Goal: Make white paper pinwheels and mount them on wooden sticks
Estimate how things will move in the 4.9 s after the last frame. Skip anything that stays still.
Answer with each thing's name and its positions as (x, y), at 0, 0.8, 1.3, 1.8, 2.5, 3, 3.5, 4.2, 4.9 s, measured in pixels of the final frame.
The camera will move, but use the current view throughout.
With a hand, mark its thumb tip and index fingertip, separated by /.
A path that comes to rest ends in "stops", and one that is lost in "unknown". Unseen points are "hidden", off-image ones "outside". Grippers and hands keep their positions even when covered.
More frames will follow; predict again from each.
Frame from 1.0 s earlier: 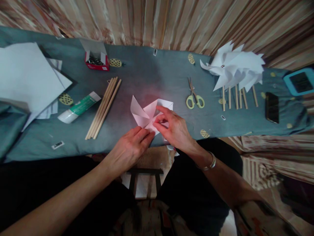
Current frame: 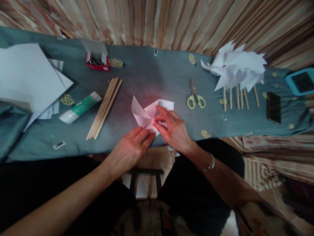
white paper pinwheel without a stick: (152, 120) (151, 120) (151, 118) (150, 118) (150, 117) (153, 115) (148, 110) stops
left hand: (151, 142)/(155, 135) (151, 142)/(156, 137) (152, 142)/(154, 139) (152, 142)/(154, 138) (153, 138)/(152, 140) (147, 135)/(147, 135) (149, 134)/(150, 127) (148, 136)/(149, 134) (144, 135)/(144, 136)
right hand: (155, 123)/(153, 108) (155, 124)/(149, 111) (154, 131)/(145, 121) (155, 129)/(147, 120) (153, 129)/(147, 119) (168, 105)/(167, 88) (166, 113)/(168, 100) (165, 110)/(157, 95) (172, 126)/(164, 100)

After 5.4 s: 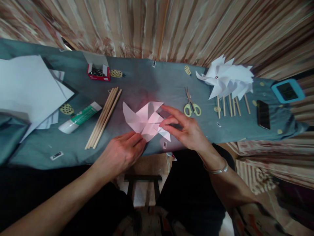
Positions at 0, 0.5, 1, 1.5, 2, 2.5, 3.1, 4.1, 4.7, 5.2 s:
left hand: (144, 144)/(144, 146) (147, 149)/(152, 142) (148, 148)/(151, 142) (149, 148)/(151, 142) (149, 148)/(151, 142) (148, 147)/(151, 142) (148, 147)/(151, 143) (124, 122)/(126, 121) (118, 136)/(108, 119) (123, 131)/(129, 128)
right hand: (164, 127)/(161, 106) (151, 126)/(146, 111) (151, 126)/(145, 110) (150, 126)/(145, 110) (150, 126)/(145, 111) (150, 125)/(143, 112) (151, 125)/(142, 114) (151, 133)/(141, 118) (151, 140)/(140, 119) (154, 127)/(140, 115)

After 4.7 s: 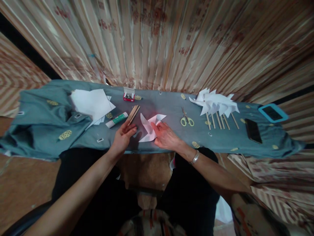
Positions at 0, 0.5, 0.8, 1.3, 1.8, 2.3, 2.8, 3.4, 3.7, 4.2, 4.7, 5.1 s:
white paper pinwheel without a stick: (152, 127) (153, 125) (153, 123) (151, 122) (149, 121) (148, 122) (149, 122) (149, 121) (151, 122) (152, 123) (151, 121) (145, 116)
left hand: (138, 130)/(132, 121) (141, 127)/(144, 127) (147, 121)/(152, 121) (148, 120)/(149, 121) (151, 123)/(148, 120) (152, 123)/(149, 122) (152, 125)/(150, 123) (150, 121)/(148, 119) (153, 122)/(150, 119) (153, 122)/(151, 120) (152, 122)/(150, 120) (146, 117)/(143, 116)
right hand: (157, 138)/(151, 123) (159, 131)/(151, 121) (157, 129)/(152, 118) (156, 133)/(152, 116) (153, 135)/(152, 115) (154, 134)/(156, 113) (156, 132)/(157, 112) (162, 119)/(162, 118) (152, 123)/(155, 119) (152, 122)/(157, 119) (151, 123)/(156, 119) (163, 114)/(160, 114)

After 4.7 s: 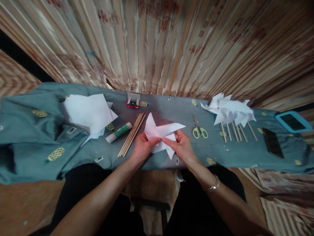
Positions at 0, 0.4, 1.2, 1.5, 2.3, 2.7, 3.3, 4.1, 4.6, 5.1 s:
white paper pinwheel without a stick: (161, 137) (154, 132) (85, 102) (88, 102) (119, 111) (125, 113) (128, 114) (133, 117) stops
left hand: (164, 139)/(160, 135) (156, 133)/(152, 130) (89, 105)/(84, 103) (92, 105)/(87, 101) (119, 111)/(116, 110) (124, 113)/(123, 111) (127, 115)/(126, 113) (134, 119)/(132, 115) stops
right hand: (162, 140)/(166, 133) (176, 128)/(171, 127) (135, 101)/(133, 103) (134, 103)/(132, 104) (123, 109)/(130, 100) (123, 113)/(132, 101) (130, 114)/(135, 102) (131, 118)/(143, 103) (131, 118)/(140, 105) (128, 119)/(138, 108)

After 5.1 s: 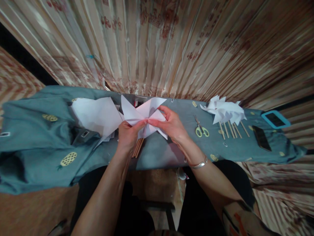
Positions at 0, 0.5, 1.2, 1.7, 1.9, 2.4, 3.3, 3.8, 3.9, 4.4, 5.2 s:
white paper pinwheel without a stick: (147, 119) (146, 119) (147, 119) (145, 118) (146, 119) (143, 118) (100, 104) (103, 105) (104, 105) (106, 105) (110, 106)
left hand: (151, 121)/(146, 118) (148, 119)/(145, 117) (151, 120)/(147, 118) (148, 119)/(144, 117) (148, 119)/(144, 118) (142, 117)/(138, 115) (105, 108)/(95, 101) (108, 108)/(98, 103) (109, 107)/(98, 103) (110, 108)/(102, 105) (115, 108)/(108, 106)

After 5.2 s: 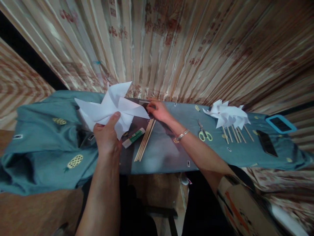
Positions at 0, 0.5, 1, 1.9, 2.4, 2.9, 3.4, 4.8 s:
white paper pinwheel without a stick: (117, 110) (146, 119) (160, 125) (165, 130) (172, 134) (173, 135) stops
left hand: (122, 112)/(115, 110) (149, 120)/(143, 120) (162, 126)/(157, 124) (166, 130)/(161, 127) (176, 135)/(169, 131) (179, 137)/(173, 133) stops
right hand: (148, 108)/(146, 110) (177, 137)/(176, 138) (183, 137)/(180, 138) (184, 140)/(180, 141) (178, 141)/(177, 142) stops

